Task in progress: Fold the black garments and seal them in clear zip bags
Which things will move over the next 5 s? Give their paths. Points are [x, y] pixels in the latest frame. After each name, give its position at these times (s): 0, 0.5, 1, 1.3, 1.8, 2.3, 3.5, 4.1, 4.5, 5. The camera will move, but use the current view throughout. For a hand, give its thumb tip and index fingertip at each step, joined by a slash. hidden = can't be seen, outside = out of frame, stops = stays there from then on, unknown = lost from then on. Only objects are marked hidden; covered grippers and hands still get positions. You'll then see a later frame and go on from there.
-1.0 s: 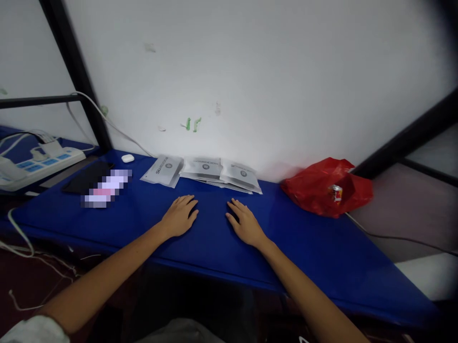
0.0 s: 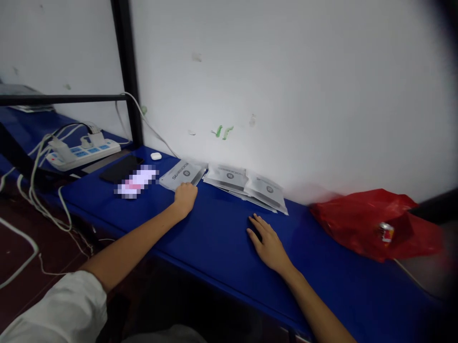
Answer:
frosted ROCKBROS zip bag: [183, 174] [197, 191] [219, 215] [223, 215] [221, 211] [229, 214] [232, 237] [234, 244] [205, 217] [209, 217]
black garment: hidden hidden hidden hidden hidden hidden hidden [253, 232] [263, 233] [252, 230]
right hand: [248, 230]/[247, 218] [228, 236]/[224, 216] [233, 236]/[226, 236] [254, 236]/[248, 231] [252, 238]/[247, 239] [261, 236]/[254, 237] [249, 231]/[250, 225] [245, 229]/[242, 222] [275, 235]/[273, 232] [278, 228]/[277, 221]

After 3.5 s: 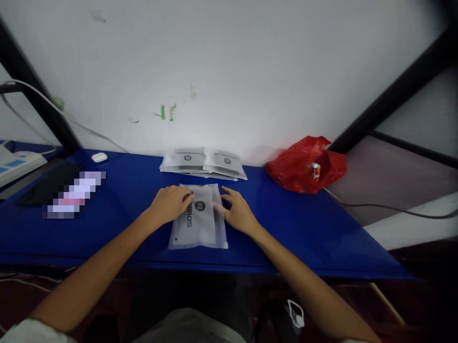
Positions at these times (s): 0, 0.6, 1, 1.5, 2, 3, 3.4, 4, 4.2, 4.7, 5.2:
frosted ROCKBROS zip bag: [198, 216] [203, 222] [172, 206] [173, 205] [171, 209] [171, 209] [171, 209] [154, 203] [148, 203] stops
black garment: hidden [219, 204] [229, 202] [218, 203] stops
left hand: [192, 195]/[189, 198] [172, 193]/[175, 198] [154, 180]/[158, 183] [189, 198]/[179, 189] [185, 175]/[183, 165] [191, 171]/[192, 157] [192, 176]/[195, 162] [181, 191]/[185, 186] [190, 193]/[191, 184] stops
right hand: [213, 205]/[214, 199] [210, 205]/[207, 199] [238, 201]/[236, 199] [238, 193]/[237, 188] [241, 170]/[246, 168] [235, 166]/[240, 166] [232, 165]/[237, 164] [242, 175]/[245, 171] [245, 186]/[245, 184] [242, 199]/[241, 193] [241, 200]/[241, 193]

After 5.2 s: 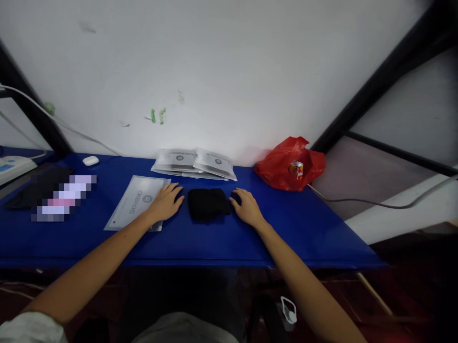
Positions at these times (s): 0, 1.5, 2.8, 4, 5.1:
black garment: [208, 205] [193, 198] [188, 207] [190, 206] [200, 204]
left hand: [183, 196]/[183, 187] [207, 210]/[194, 202] [176, 206]/[172, 201] [152, 205]/[149, 196] [175, 199]/[175, 191]
right hand: [231, 198]/[231, 192] [230, 200]/[230, 193] [199, 222]/[201, 210] [226, 207]/[226, 206] [223, 203]/[223, 199]

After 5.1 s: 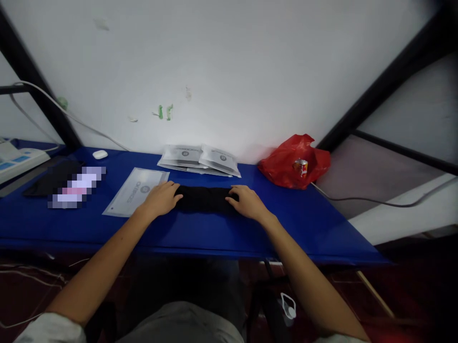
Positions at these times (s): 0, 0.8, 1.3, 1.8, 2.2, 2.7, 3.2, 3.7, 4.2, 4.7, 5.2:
black garment: [204, 199] [205, 189] [207, 211] [203, 194] [202, 195] [204, 206] [203, 201] [204, 200] stops
left hand: [181, 192]/[180, 185] [173, 176]/[175, 178] [184, 224]/[183, 211] [180, 200]/[177, 192] [179, 194]/[176, 192] [192, 201]/[186, 186] [190, 194]/[184, 181] [188, 197]/[188, 189] [159, 225]/[172, 219] [167, 211]/[168, 212] [171, 197]/[173, 194]
right hand: [228, 198]/[228, 195] [235, 188]/[232, 187] [221, 219]/[220, 207] [215, 191]/[222, 194] [222, 197]/[225, 196] [226, 197]/[230, 186] [227, 195]/[230, 184] [224, 201]/[225, 197] [231, 228]/[225, 225] [232, 215]/[232, 219] [225, 202]/[224, 196]

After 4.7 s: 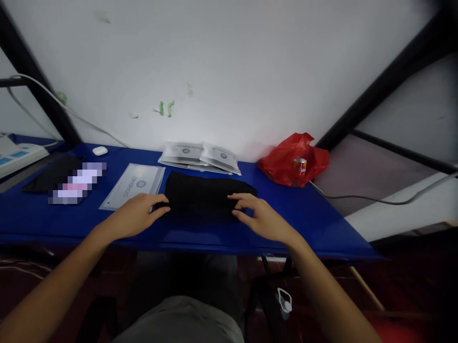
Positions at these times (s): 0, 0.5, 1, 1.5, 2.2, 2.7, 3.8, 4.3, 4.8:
black garment: [204, 193] [203, 194] [204, 194] [203, 201] [203, 199] [209, 205] [190, 202] [200, 205] [201, 204]
left hand: [169, 207]/[170, 208] [172, 194]/[174, 191] [166, 209]/[173, 209] [168, 195]/[172, 195] [181, 197]/[179, 187] [181, 213]/[174, 209] [170, 175]/[161, 179] [195, 178]/[187, 176] [191, 195]/[191, 190]
right hand: [234, 211]/[233, 215] [226, 199]/[225, 193] [233, 214]/[227, 209] [235, 199]/[228, 199] [221, 201]/[219, 188] [238, 192]/[238, 187] [219, 200]/[221, 197] [218, 203]/[219, 195] [212, 198]/[205, 188]

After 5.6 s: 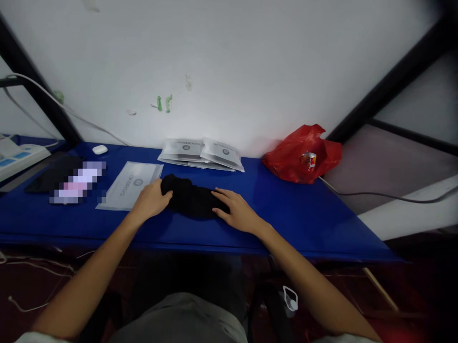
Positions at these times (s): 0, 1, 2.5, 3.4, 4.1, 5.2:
frosted ROCKBROS zip bag: [132, 186] [132, 186] [127, 186] [182, 184] [189, 187] [193, 183]
black garment: [192, 198] [215, 200] [178, 193] [250, 208] [250, 208] [240, 200]
left hand: [173, 190]/[168, 189] [223, 211]/[226, 195] [151, 194]/[152, 193] [176, 194]/[181, 197] [169, 196]/[178, 192] [175, 190]/[178, 191]
right hand: [213, 209]/[208, 193] [233, 196]/[227, 191] [187, 197]/[181, 183] [221, 205]/[217, 193] [197, 208]/[192, 199] [246, 212]/[236, 197]

